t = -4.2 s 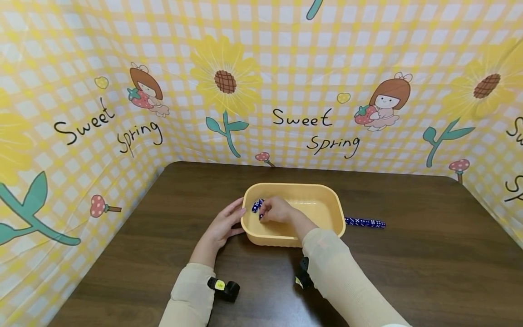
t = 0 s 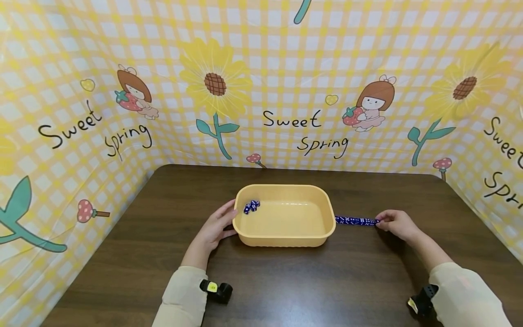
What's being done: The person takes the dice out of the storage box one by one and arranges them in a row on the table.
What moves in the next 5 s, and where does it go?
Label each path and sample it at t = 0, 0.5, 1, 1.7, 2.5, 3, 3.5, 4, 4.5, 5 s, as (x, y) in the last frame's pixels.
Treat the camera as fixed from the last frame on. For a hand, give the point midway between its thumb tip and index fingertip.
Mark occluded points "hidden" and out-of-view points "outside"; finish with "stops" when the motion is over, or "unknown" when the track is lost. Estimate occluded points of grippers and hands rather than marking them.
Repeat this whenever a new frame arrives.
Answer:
right hand: (366, 222) (366, 221) (369, 214) (358, 175) (306, 164) (277, 173) (258, 187) (245, 197) (244, 205) (244, 206)

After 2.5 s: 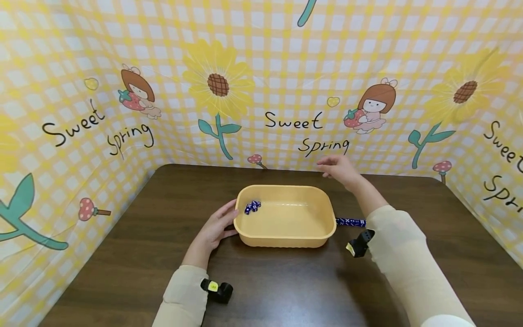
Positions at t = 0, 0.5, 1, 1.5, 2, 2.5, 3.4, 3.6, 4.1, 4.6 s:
right hand: (308, 165) (278, 173) (259, 188) (246, 198) (245, 205) (245, 207) (246, 209) stops

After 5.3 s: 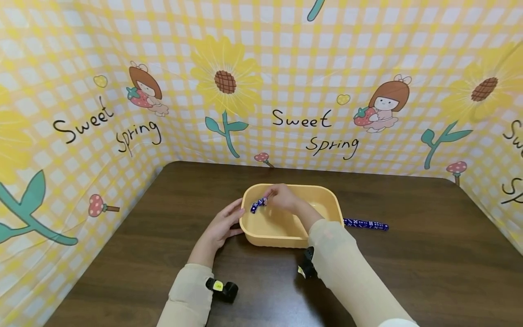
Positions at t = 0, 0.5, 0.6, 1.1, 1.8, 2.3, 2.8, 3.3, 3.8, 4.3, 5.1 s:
blue die with white pips: (265, 199) (278, 186) (282, 184) (309, 178) (357, 185) (378, 198) (392, 217) (393, 225) stops
right hand: (257, 200) (269, 186) (273, 183) (300, 178) (347, 183) (369, 197) (382, 216) (382, 223) (381, 225) (380, 224) (386, 193)

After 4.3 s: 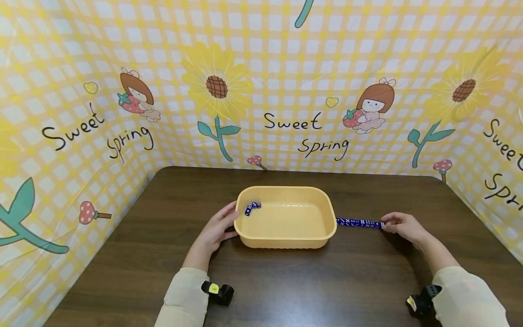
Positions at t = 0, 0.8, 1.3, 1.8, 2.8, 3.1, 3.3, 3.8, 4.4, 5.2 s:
right hand: (371, 222) (376, 191) (357, 172) (325, 165) (258, 188) (249, 196) (245, 199) (238, 204) (239, 210) (238, 212)

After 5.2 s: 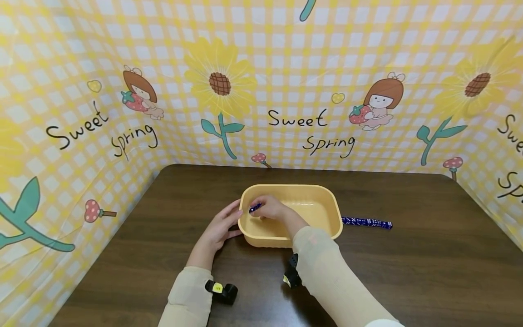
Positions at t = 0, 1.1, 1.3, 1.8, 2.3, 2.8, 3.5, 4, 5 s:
blue die with white pips: (253, 210) (253, 215) (253, 214) (256, 208) (265, 191) (300, 178) (358, 186) (385, 203) (397, 224)
right hand: (242, 210) (245, 216) (245, 216) (247, 209) (255, 193) (290, 179) (347, 187) (374, 202) (385, 223)

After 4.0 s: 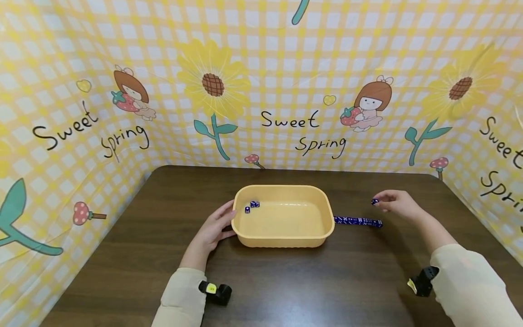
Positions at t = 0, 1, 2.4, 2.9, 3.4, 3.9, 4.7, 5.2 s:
blue die with white pips: (375, 202) (387, 222) stops
right hand: (364, 201) (375, 221) (382, 205) (363, 175) (333, 161) (295, 165) (255, 185) (239, 196)

